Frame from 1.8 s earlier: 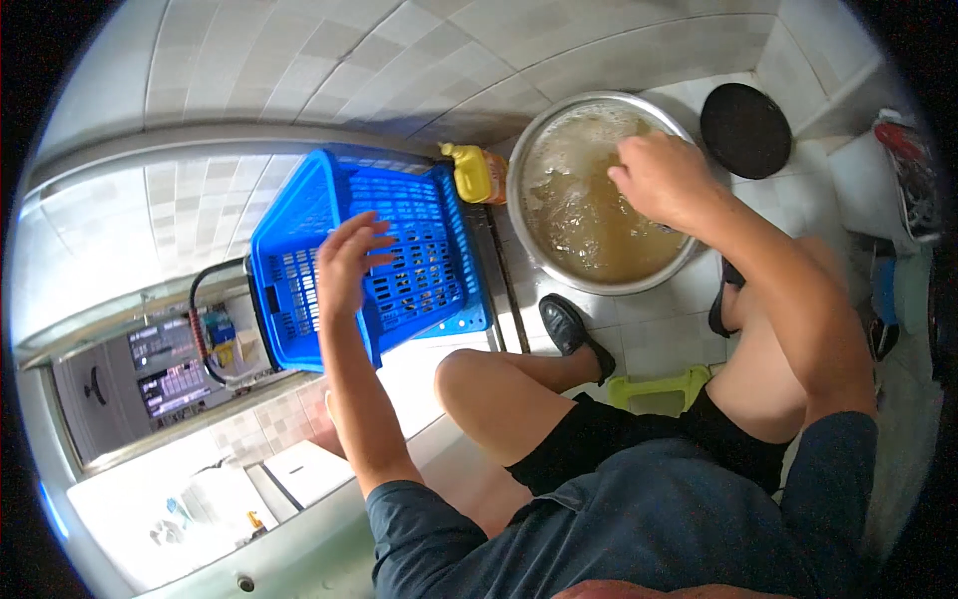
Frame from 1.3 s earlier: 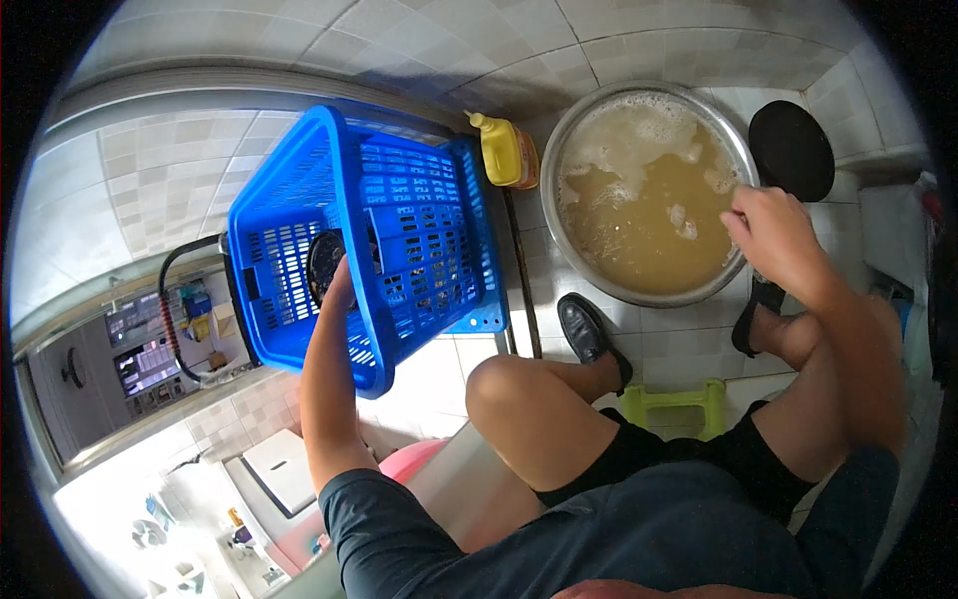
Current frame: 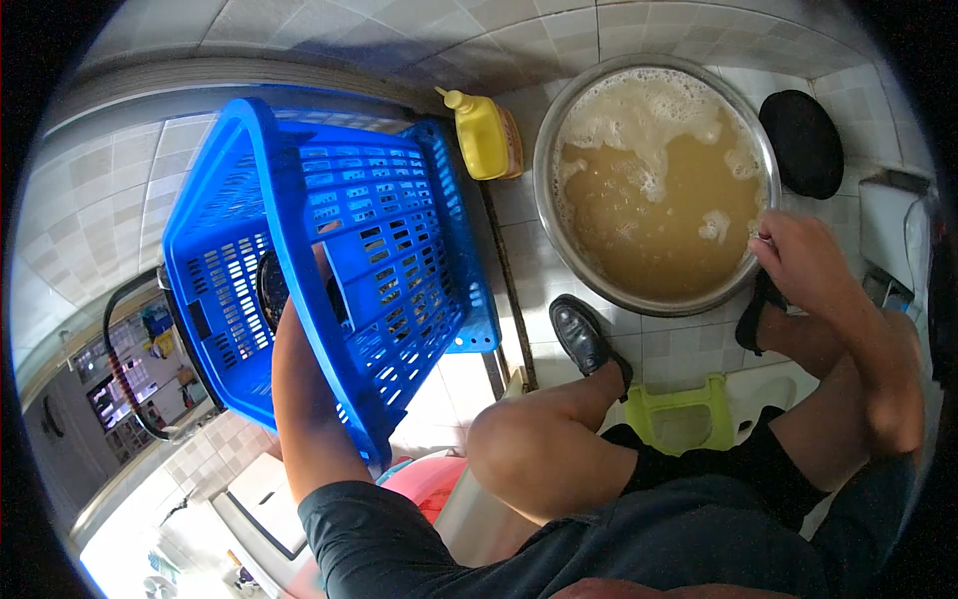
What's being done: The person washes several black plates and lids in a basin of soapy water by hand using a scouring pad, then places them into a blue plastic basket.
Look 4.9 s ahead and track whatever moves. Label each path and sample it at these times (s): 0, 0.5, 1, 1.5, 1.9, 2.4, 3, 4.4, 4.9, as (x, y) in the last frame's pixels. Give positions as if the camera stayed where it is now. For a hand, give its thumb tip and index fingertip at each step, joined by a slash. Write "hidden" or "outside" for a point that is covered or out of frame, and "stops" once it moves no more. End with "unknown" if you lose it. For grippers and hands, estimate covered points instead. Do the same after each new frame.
black round plate with food scraps: (278, 289) (284, 289) (205, 319) (338, 216) (646, 204) (657, 209) (632, 217) hidden hidden
steel wool scouring pad: (760, 237) (777, 252) (796, 271) (815, 291) (845, 297) hidden hidden hidden hidden
left hand: (368, 253)/(370, 244) (332, 261)/(337, 249) (145, 313)/(156, 295) (183, 243)/(196, 225) (574, 207)/(568, 206) (616, 234)/(610, 232) (628, 235)/(627, 233) (270, 263)/(269, 248) (368, 253)/(370, 246)
right hand: (763, 244)/(775, 241) (758, 255)/(772, 251) (763, 269)/(775, 262) (811, 216)/(819, 212) (851, 222)/(850, 218) (851, 217)/(851, 217) (849, 216)/(849, 217) (785, 217)/(798, 217) (775, 241)/(785, 238)

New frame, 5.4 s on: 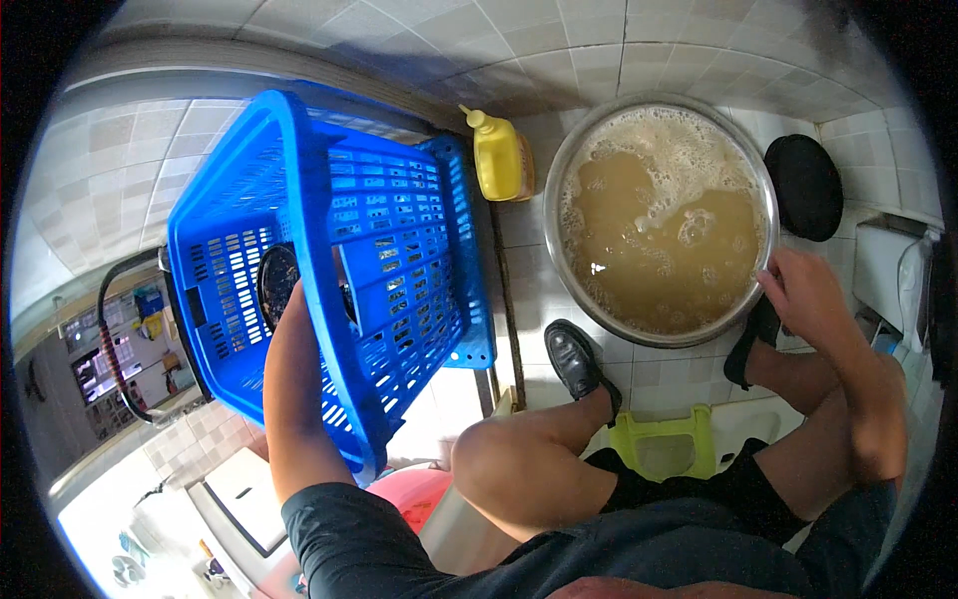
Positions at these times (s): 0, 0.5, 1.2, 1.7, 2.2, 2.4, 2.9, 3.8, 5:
black round plate: (281, 286) (262, 299) (516, 238) (665, 263) (641, 252) (654, 252) (642, 264) hidden (647, 268)
steel wool scouring pad: hidden hidden hidden (836, 319) (818, 322) (811, 323) (723, 271) (635, 272) hidden
left hand: (360, 265)/(367, 256) (205, 303)/(213, 296) (326, 267)/(331, 271) (622, 278)/(619, 278) (625, 273)/(624, 270) (635, 267)/(635, 266) (643, 272)/(634, 265) (640, 277)/(640, 271) (644, 286)/(636, 276)
right hand: (768, 275)/(778, 271) (768, 278)/(781, 274) (809, 254)/(815, 249) (840, 253)/(842, 255) (825, 255)/(831, 259) (800, 258)/(810, 260) (709, 236)/(715, 246) (652, 282)/(641, 267) (692, 282)/(683, 257)

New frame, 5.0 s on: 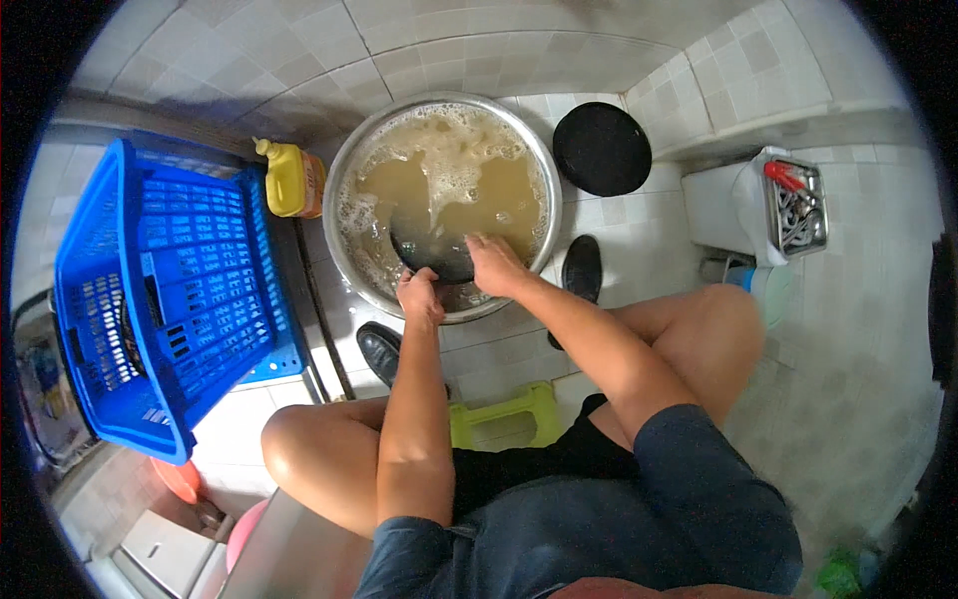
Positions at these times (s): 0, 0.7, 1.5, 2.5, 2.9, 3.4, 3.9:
black round plate: (434, 252) (457, 253) (438, 254) (443, 260) (428, 258) (436, 245) (456, 252)
steel wool scouring pad: hidden (407, 240) (410, 260) (438, 232) (450, 220) (403, 254) (425, 208)
left hand: (437, 270)/(428, 263) (418, 283)/(418, 261) (402, 270)/(422, 253) (420, 305)/(415, 295) (412, 300)/(409, 289) (412, 296)/(406, 285) (432, 300)/(424, 290)
right hand: (486, 257)/(475, 237) (413, 276)/(404, 258) (426, 277)/(423, 268) (428, 230)/(426, 219) (439, 253)/(436, 243) (422, 268)/(417, 258) (432, 216)/(430, 214)

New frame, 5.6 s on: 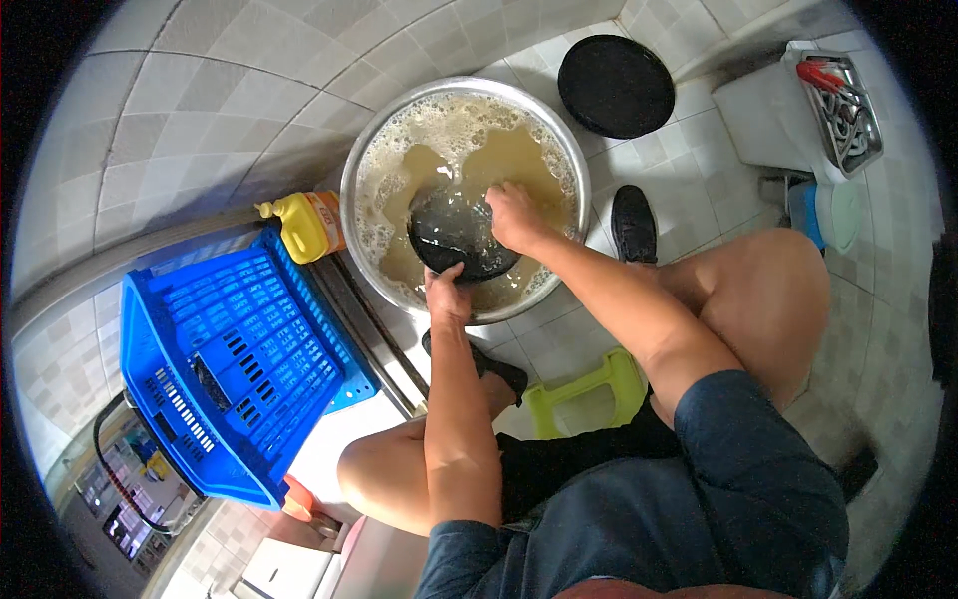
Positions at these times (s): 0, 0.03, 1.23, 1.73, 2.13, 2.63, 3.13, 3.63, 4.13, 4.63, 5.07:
black round plate: (463, 235) (461, 238) (463, 248) (474, 253) (478, 266) (487, 259) (461, 251) (481, 250) (449, 257) (482, 253) (459, 258)
steel wool scouring pad: (484, 217) (481, 218) (442, 262) (434, 245) (426, 231) (466, 196) (470, 193) (428, 275) (459, 292) (489, 196) (448, 233)
left hand: (458, 264)/(443, 248) (457, 262)/(443, 246) (425, 270)/(448, 252) (470, 288)/(454, 273) (471, 308)/(458, 290) (475, 308)/(459, 286) (463, 308)/(445, 291) (474, 302)/(460, 280) (444, 296)/(452, 279) (481, 308)/(474, 283) (469, 309)/(462, 285)
right hand: (497, 208)/(491, 200) (498, 209)/(491, 200) (465, 277)/(466, 272) (513, 214)/(512, 217) (444, 237)/(441, 233) (477, 204)/(478, 206) (491, 207)/(489, 211) (438, 275)/(440, 273) (491, 289)/(487, 288) (496, 207)/(495, 206) (460, 255)/(461, 252)

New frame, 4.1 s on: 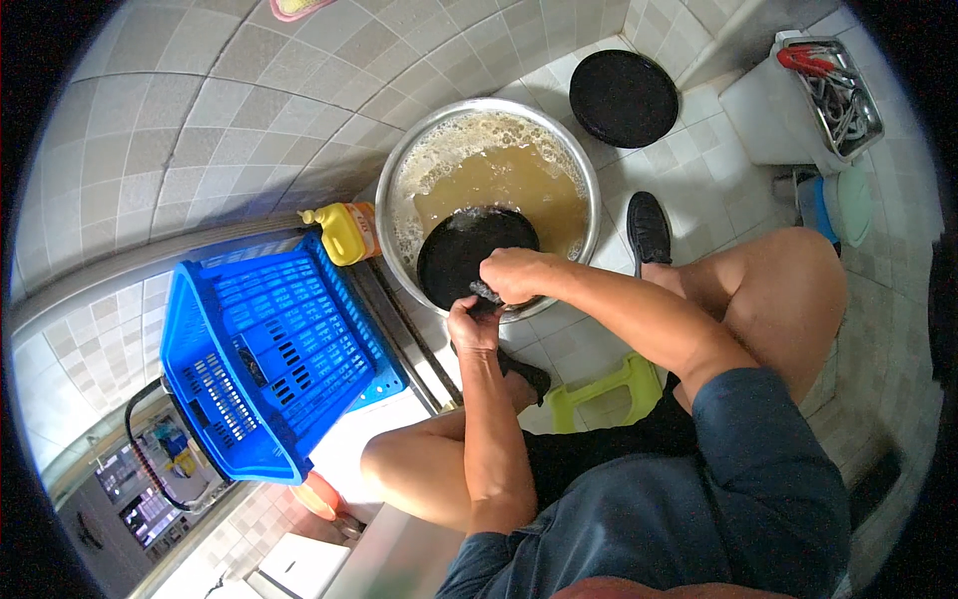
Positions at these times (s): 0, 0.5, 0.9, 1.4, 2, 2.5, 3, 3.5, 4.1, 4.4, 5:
black round plate: (477, 258) (507, 255) (486, 259) (498, 250) (461, 250) (510, 249) (480, 255) (508, 252) (465, 246) (473, 241) (484, 242)
steel wool scouring pad: (485, 289) (514, 202) (476, 236) (451, 237) (508, 218) (448, 232) (507, 210) (463, 205) (469, 282) (505, 210) (445, 273)
left hand: (472, 293)/(479, 278) (505, 305)/(500, 282) (494, 305)/(489, 284) (504, 302)/(495, 280) (486, 297)/(469, 276) (504, 306)/(498, 287) (488, 302)/(475, 288) (509, 297)/(493, 271) (453, 290)/(458, 261) (476, 294)/(456, 260) (484, 300)/(469, 270)
right hand: (513, 286)/(511, 285) (520, 212)/(519, 212) (486, 256)/(488, 254) (485, 235)/(481, 231) (512, 232)/(514, 236) (453, 236)/(450, 230) (508, 221)/(510, 224) (472, 210)/(473, 211) (496, 276)/(496, 278) (521, 223)/(521, 221) (467, 271)/(466, 266)

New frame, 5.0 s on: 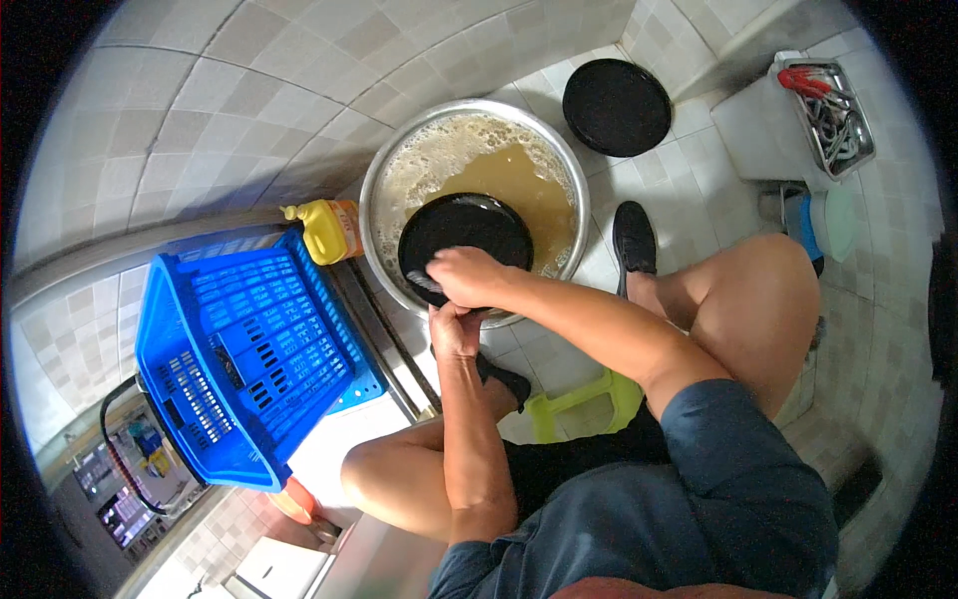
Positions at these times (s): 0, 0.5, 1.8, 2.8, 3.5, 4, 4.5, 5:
black round plate: (465, 249) (456, 257) (463, 244) hidden (493, 221) (490, 219) (479, 235) (458, 249)
steel wool scouring pad: (425, 280) (498, 223) (486, 202) (541, 236) (530, 242) (560, 214) (555, 214) (554, 207)
left hand: (464, 307)/(449, 277) (463, 307)/(438, 287) (466, 291)/(455, 266) (502, 264)/(473, 274) (518, 267)/(521, 262) (456, 239)/(462, 237) (426, 257)/(418, 244) (407, 270)/(421, 264)
right hand: (447, 278)/(446, 273) (501, 247)/(503, 249) (514, 198)/(513, 197) (531, 224)/(536, 214) (524, 222)/(533, 212) (548, 189)/(561, 183) (530, 189)/(531, 194) (534, 192)/(532, 197)

